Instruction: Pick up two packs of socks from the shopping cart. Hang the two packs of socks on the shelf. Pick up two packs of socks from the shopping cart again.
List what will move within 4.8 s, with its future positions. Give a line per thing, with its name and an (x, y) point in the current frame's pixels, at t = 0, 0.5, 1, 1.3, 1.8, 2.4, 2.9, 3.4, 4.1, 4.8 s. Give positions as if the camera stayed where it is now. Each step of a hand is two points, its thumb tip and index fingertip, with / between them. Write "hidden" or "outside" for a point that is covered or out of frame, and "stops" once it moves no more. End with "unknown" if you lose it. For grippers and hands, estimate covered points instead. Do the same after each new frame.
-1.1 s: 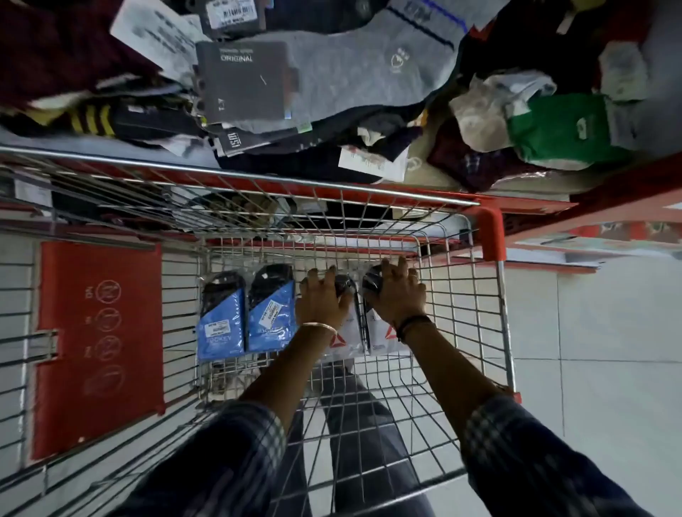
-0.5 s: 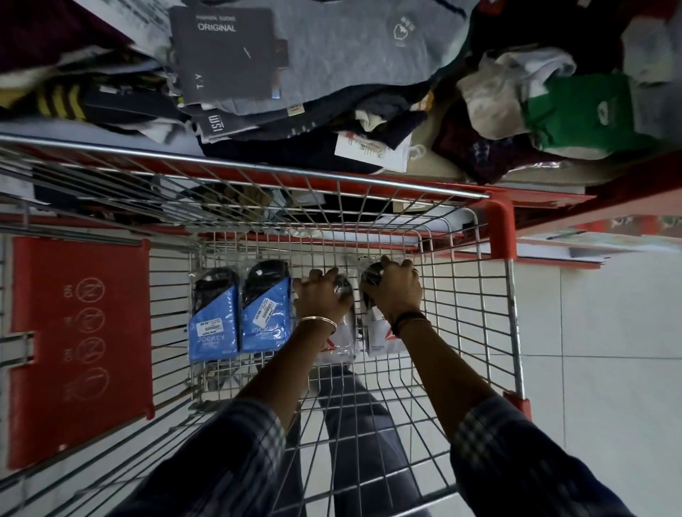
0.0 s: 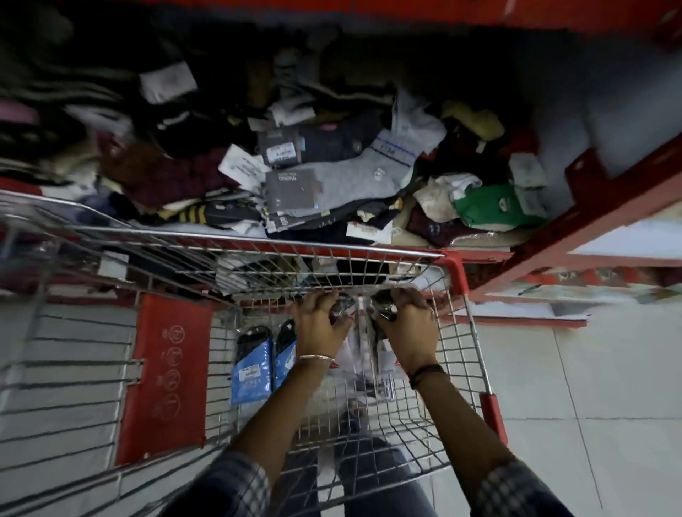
grey and black Reebok sock pack: (340, 335) (328, 243) outside outside outside outside outside outside stops
grey and black Reebok sock pack: (390, 335) (426, 237) outside outside outside outside outside outside stops
left hand: (347, 319)/(336, 298) (341, 226)/(321, 186) outside outside outside outside outside (369, 4)/outside (256, 288)/(261, 272) (257, 360)/(266, 315)
right hand: (376, 316)/(384, 292) (405, 212)/(458, 165) outside unknown

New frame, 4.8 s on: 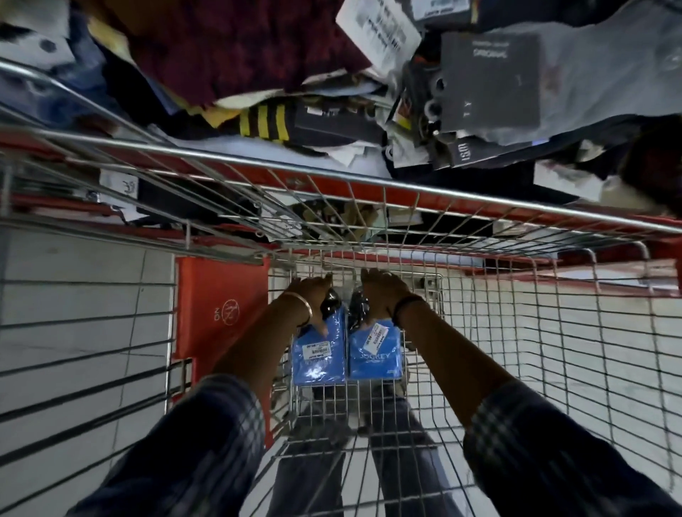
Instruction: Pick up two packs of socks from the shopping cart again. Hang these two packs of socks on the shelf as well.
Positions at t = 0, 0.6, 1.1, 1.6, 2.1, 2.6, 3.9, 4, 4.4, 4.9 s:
blue and black Jockey sock pack: (320, 341) (323, 362) (348, 358) hidden hidden hidden hidden hidden hidden hidden
blue and black Jockey sock pack: (374, 336) (397, 355) (569, 376) hidden hidden hidden hidden hidden hidden hidden
left hand: (325, 334)/(330, 274) (313, 323)/(321, 317) (256, 333)/(322, 248) unknown
right hand: (368, 311)/(364, 272) (397, 324)/(388, 304) (578, 322)/(538, 242) unknown

